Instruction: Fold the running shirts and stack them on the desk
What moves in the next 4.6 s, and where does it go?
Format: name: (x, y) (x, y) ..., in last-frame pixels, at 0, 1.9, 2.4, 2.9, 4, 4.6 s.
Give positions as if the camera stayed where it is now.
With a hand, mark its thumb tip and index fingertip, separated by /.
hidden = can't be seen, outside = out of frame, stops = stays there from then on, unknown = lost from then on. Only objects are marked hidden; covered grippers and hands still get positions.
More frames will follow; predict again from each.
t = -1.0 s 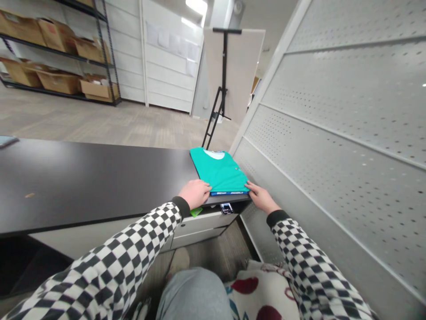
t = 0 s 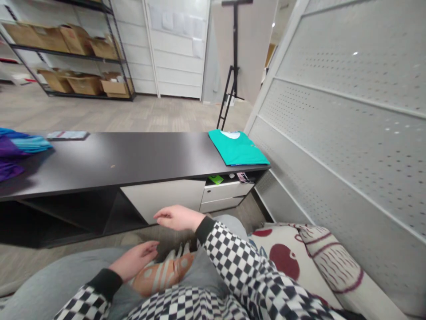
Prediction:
purple running shirt with pink striped sleeve: (9, 156) hidden hidden (148, 161) (155, 185) (151, 185)
right hand: (159, 222)/(154, 218) (161, 246)/(162, 244) (159, 244)/(161, 242) unknown

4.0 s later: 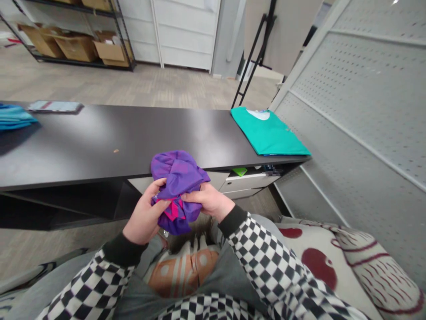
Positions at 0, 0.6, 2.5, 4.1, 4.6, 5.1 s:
purple running shirt with pink striped sleeve: (178, 188) (174, 187) (173, 217) (165, 192) (169, 192) (179, 201)
left hand: (173, 197)/(168, 182) (155, 182)/(154, 172) (184, 213)/(186, 203) (103, 173)/(113, 180) unknown
right hand: (179, 196)/(176, 185) (194, 175)/(192, 165) (182, 206)/(176, 207) (219, 155)/(209, 160) (226, 154)/(218, 160) (226, 157)/(218, 161)

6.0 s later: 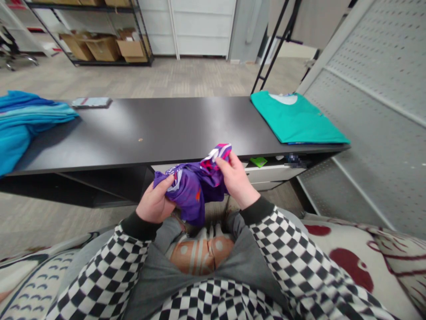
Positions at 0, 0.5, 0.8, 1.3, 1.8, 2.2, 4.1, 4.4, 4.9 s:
purple running shirt with pink striped sleeve: (195, 185) (181, 182) (188, 182) (213, 207) (207, 193) (195, 187) (191, 188) (190, 181) (191, 174)
right hand: (218, 157)/(216, 152) (198, 183)/(196, 168) (193, 193)/(192, 185) (216, 190)/(210, 182) (233, 165)/(224, 161) (224, 169)/(217, 163) (240, 157)/(241, 142) (238, 155)/(238, 144) (246, 149)/(242, 149)

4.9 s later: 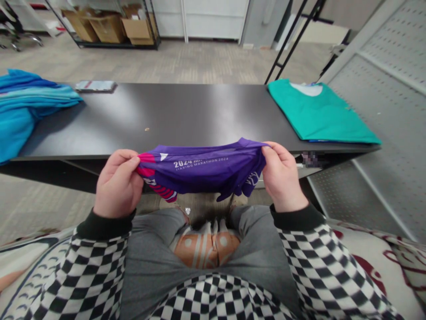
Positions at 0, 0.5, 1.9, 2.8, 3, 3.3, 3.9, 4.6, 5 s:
purple running shirt with pink striped sleeve: (202, 170) (201, 170) (205, 149) (206, 145) stops
left hand: (141, 158)/(137, 160) (138, 159)/(136, 155) (154, 98)/(154, 100) (183, 81)/(180, 81) (200, 94)/(193, 88) (198, 98)/(189, 88) (197, 96)/(191, 87) (193, 99)/(189, 92) (194, 97)/(189, 88)
right hand: (264, 145)/(258, 145) (262, 140)/(260, 150) (257, 101)/(260, 110) (233, 82)/(238, 85) (215, 93)/(221, 86) (212, 99)/(219, 89) (211, 95)/(216, 86) (239, 98)/(234, 98) (232, 94)/(231, 90)

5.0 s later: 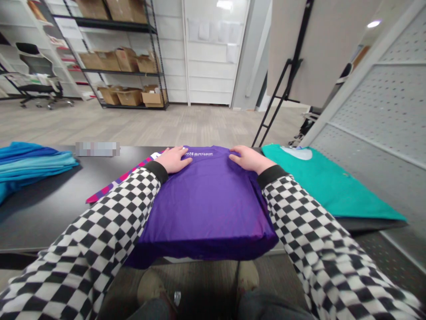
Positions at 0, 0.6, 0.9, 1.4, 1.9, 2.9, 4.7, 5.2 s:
purple running shirt with pink striped sleeve: (205, 204) (200, 202) (199, 201) (203, 202) (204, 201) (205, 203) (202, 201) (196, 199)
left hand: (192, 160)/(188, 150) (178, 154)/(173, 147) (136, 153)/(135, 149) (122, 177)/(116, 178) (115, 187)/(106, 187) (107, 181)/(95, 183) (141, 166)/(138, 159) (167, 157)/(163, 150)
right hand: (229, 157)/(227, 152) (220, 166)/(221, 154) (221, 165)/(222, 155) (222, 164)/(222, 154) (222, 164)/(222, 154) (221, 164)/(222, 155) (222, 161)/(223, 155) (230, 152)/(232, 148)

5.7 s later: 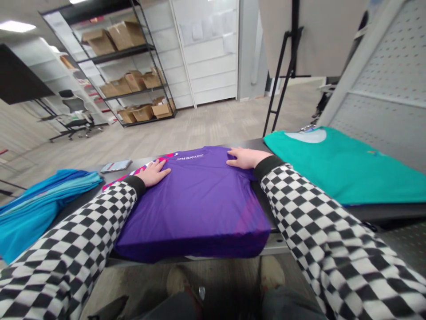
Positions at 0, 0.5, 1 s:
purple running shirt with pink striped sleeve: (196, 200) (205, 199) (209, 201)
left hand: (170, 169)/(166, 160) (199, 162)/(196, 152) (216, 157)/(212, 148)
right hand: (224, 164)/(224, 153) (226, 162)/(225, 153) (230, 158)/(227, 152)

